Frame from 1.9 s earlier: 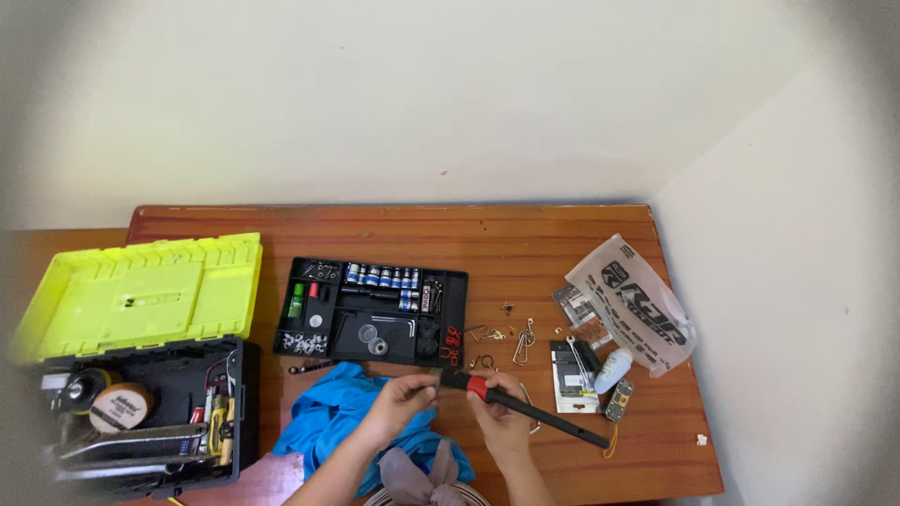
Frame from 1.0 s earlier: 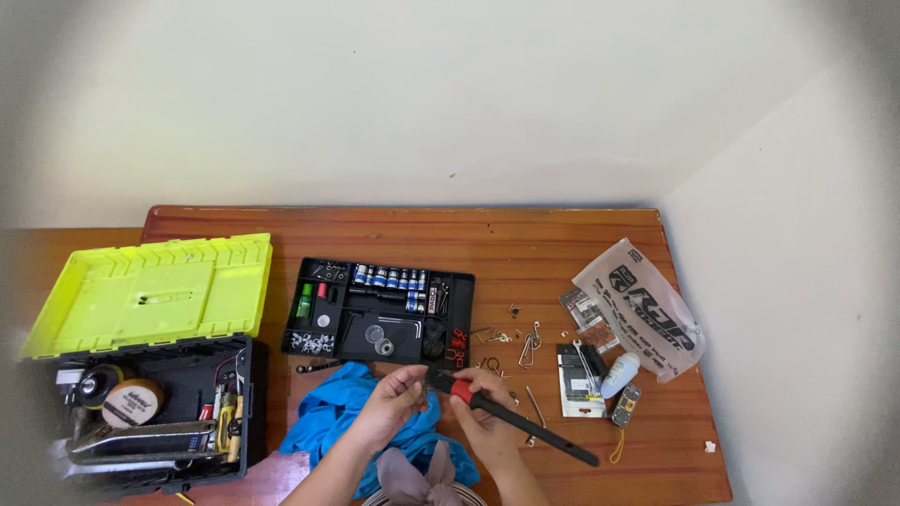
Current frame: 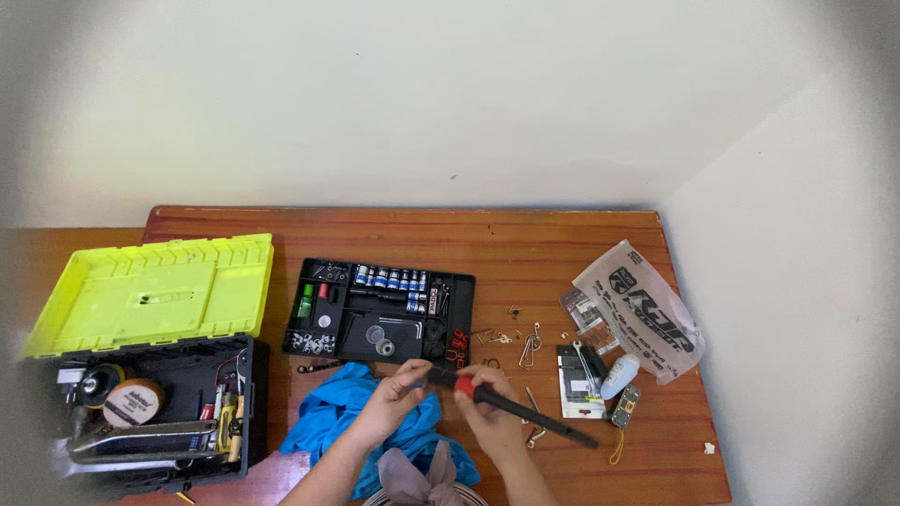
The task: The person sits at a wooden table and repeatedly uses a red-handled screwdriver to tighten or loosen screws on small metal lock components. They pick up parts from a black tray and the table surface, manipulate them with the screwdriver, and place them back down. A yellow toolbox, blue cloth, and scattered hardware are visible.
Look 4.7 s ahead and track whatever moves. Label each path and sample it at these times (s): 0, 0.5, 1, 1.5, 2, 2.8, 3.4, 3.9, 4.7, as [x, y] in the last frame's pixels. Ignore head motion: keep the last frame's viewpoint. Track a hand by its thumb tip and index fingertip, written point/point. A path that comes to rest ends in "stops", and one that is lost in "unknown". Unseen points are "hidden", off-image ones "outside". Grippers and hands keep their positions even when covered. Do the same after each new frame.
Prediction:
black brush with red collar: [509, 406] [494, 428] [480, 437] [510, 428] [508, 419] [509, 417] [509, 424] [524, 434] [604, 455]
small metal screw: [423, 378] [425, 372] [425, 376] [424, 380] [425, 390] [384, 354] [316, 287] [323, 274] hidden
left hand: [428, 392]/[439, 369] [406, 372]/[433, 360] [405, 370]/[432, 360] [428, 393]/[436, 362] [431, 404]/[435, 373] [384, 359]/[392, 349] [315, 291]/[309, 288] [326, 282]/[321, 269] [451, 337]/[456, 323]
right hand: [457, 394]/[474, 383] [447, 395]/[467, 390] [436, 406]/[452, 404] [454, 401]/[475, 392] [456, 397]/[474, 386] [459, 398]/[473, 387] [462, 401]/[478, 390] [478, 407]/[495, 398] [565, 421]/[584, 420]

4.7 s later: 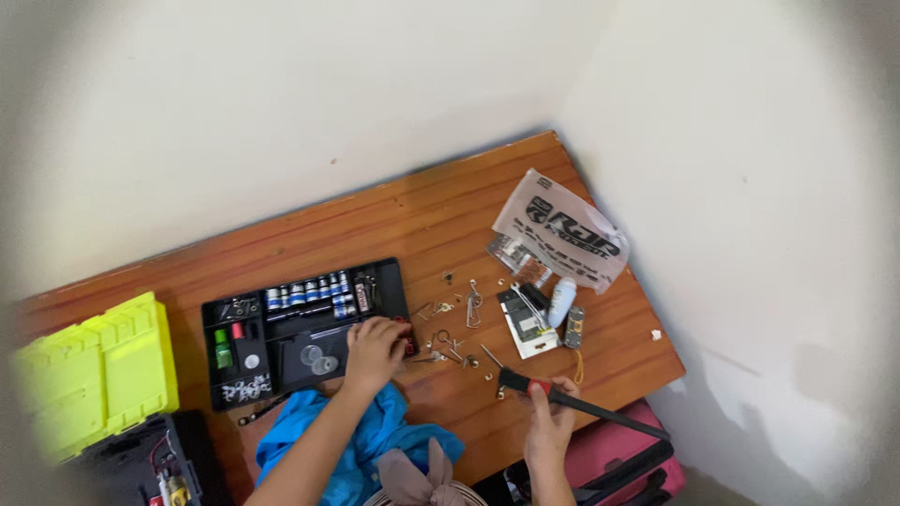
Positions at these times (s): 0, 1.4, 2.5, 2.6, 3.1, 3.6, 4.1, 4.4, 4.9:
black brush with red collar: [581, 406] [572, 413] [440, 431] [448, 412] [457, 413] [450, 444] [438, 441] [436, 431] [437, 430]
thin metal bolt: [422, 361] [412, 365] [348, 423] [345, 422] [342, 424] [351, 426] [342, 424] [337, 429] [339, 434]
left hand: [402, 343]/[403, 326] [408, 374]/[408, 363] [349, 430]/[346, 426] [347, 428]/[343, 425] [335, 428]/[337, 427] [341, 427]/[342, 426] [336, 427]/[341, 414] [334, 431]/[342, 420] [335, 434]/[345, 432]
right hand: [537, 387]/[554, 379] [526, 396]/[536, 383] [383, 437]/[387, 419] [391, 418]/[397, 401] [399, 418]/[404, 402] [391, 451]/[394, 434] [381, 456]/[384, 438] [384, 448]/[387, 426] [384, 448]/[388, 427]

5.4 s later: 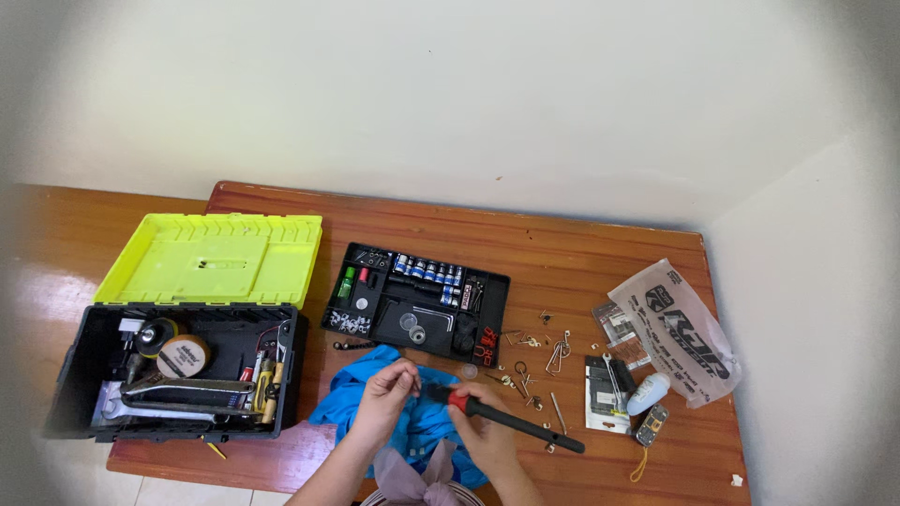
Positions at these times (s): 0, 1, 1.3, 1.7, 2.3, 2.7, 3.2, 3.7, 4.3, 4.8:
black brush with red collar: [501, 417] [487, 446] [484, 444] [494, 433] [542, 417] [567, 436] [543, 445] [546, 442] [539, 431] [540, 401]
thin metal bolt: [416, 384] [421, 394] [418, 391] [427, 395] [370, 339] [343, 293] [350, 263] [355, 261] hidden hidden
left hand: [411, 373]/[418, 375] [423, 401]/[424, 378] [419, 401]/[419, 373] [425, 403]/[425, 379] [371, 344]/[373, 340] [345, 296]/[342, 291] [345, 264]/[345, 259] [354, 265]/[352, 261] [348, 335]/[348, 324] [325, 372]/[321, 359]
right hand: [451, 410]/[459, 394] [448, 428]/[457, 413] [444, 427]/[453, 414] [452, 411]/[463, 399] [491, 400]/[501, 385] [520, 410]/[531, 401] [500, 417]/[515, 409] [502, 415]/[517, 406] [494, 409]/[505, 401] [498, 390]/[502, 382]

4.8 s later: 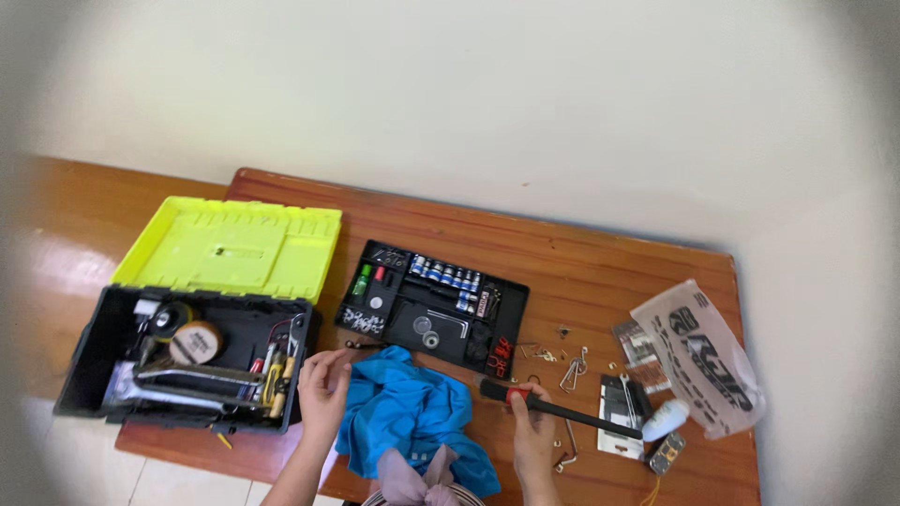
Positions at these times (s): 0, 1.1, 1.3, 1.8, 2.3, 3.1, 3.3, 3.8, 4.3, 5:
black brush with red collar: [558, 410] [646, 418] [648, 411] [601, 371] [592, 369] [555, 358] [497, 374] [479, 390] [492, 391] [499, 391]
bunch of bent silver wire clips: [574, 370] [574, 370] [574, 370] [574, 370] [563, 368] [516, 390] [462, 390] [452, 411] [445, 408] [442, 404]
left hand: [346, 366]/[343, 352] [398, 351]/[385, 321] [427, 337]/[416, 302] [434, 355]/[420, 317] [390, 382]/[369, 353] [429, 392]/[421, 352] [451, 410]/[452, 372] [438, 411]/[439, 396] [424, 400]/[430, 383] [441, 408]/[446, 387]
right hand: [516, 396]/[520, 388] [611, 403]/[617, 400] [624, 419]/[637, 415] [578, 394]/[582, 385] [563, 386]/[572, 384] [522, 388]/[522, 384] [473, 409]/[476, 402] [462, 425]/[465, 418] [473, 422]/[473, 416] [474, 417]/[478, 403]

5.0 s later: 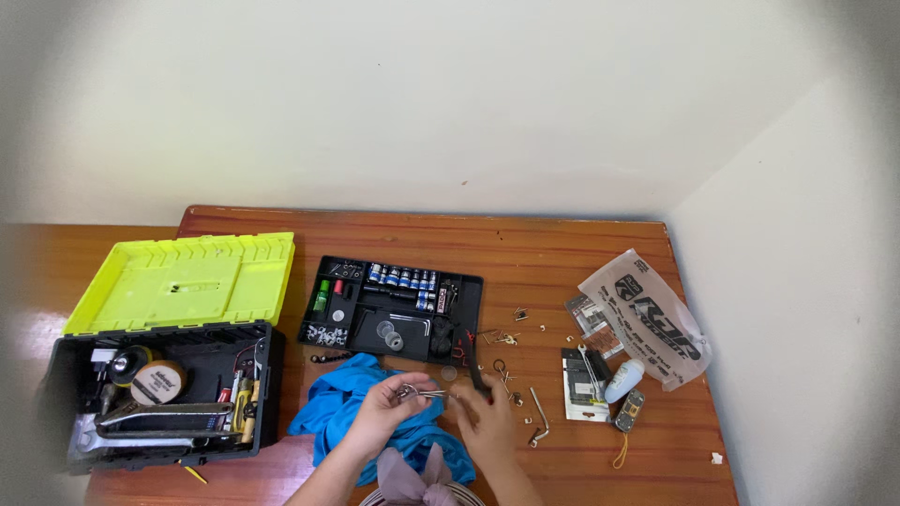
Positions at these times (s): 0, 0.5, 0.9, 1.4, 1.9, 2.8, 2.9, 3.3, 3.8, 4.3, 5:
black brush with red collar: [475, 374] [507, 400] [480, 413] [489, 396] [490, 406] [471, 434] [455, 437] [469, 426] [465, 419] [477, 413] [533, 409]
bunch of bent silver wire clips: [420, 394] [407, 383] [413, 380] [409, 372] [410, 371] [413, 357] [417, 362] [419, 364] [409, 388] [420, 372] [427, 373]
left hand: [422, 400]/[425, 379] [417, 381]/[417, 372] [408, 376]/[412, 370] [403, 373]/[406, 368] [402, 372]/[401, 368] [398, 373]/[402, 363] [403, 374]/[406, 362] [402, 375]/[403, 368] [400, 377]/[406, 371] [399, 378]/[402, 366] [407, 379]/[406, 362]
right hand: [454, 403]/[456, 388] [464, 397]/[481, 385] [443, 406]/[459, 397] [456, 387]/[474, 381] [455, 390]/[473, 383] [438, 409]/[456, 409] [430, 414]/[447, 414] [436, 410]/[452, 408] [432, 405]/[449, 398] [446, 392]/[461, 389] [501, 393]/[515, 390]

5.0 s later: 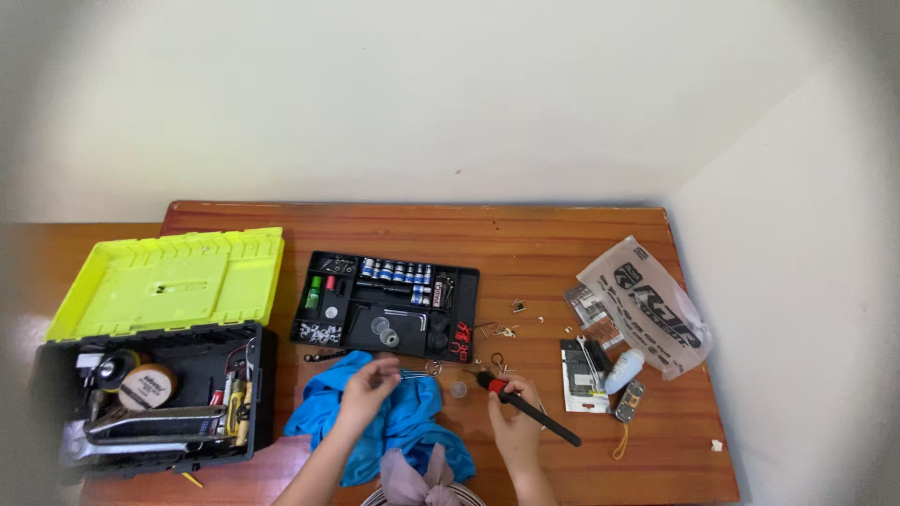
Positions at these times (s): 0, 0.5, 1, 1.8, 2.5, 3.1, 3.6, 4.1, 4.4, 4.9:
black brush with red collar: [525, 408] [538, 429] [529, 428] [434, 417] [462, 398] [465, 412] [419, 424] [420, 402] [499, 388] [557, 422]
bunch of bent silver wire clips: [418, 372] [414, 364] [424, 375] [381, 360] [368, 357] [359, 368] [373, 368] [374, 368] [338, 363] [341, 338]
left hand: [397, 379]/[396, 362] [413, 382]/[417, 364] [416, 379]/[421, 369] [376, 368]/[375, 356] [356, 357]/[350, 350] [353, 360]/[352, 337] [363, 356]/[382, 338] [356, 358]/[371, 342] [324, 347]/[338, 337] [334, 330]/[344, 318]
right hand: [492, 393]/[507, 389] [507, 412]/[521, 407] [492, 408]/[506, 403] [401, 405]/[414, 398] [427, 388]/[440, 382] [418, 405]/[433, 395] [388, 415]/[398, 406] [391, 410]/[403, 399] [461, 391]/[471, 383] [520, 413]/[531, 407]

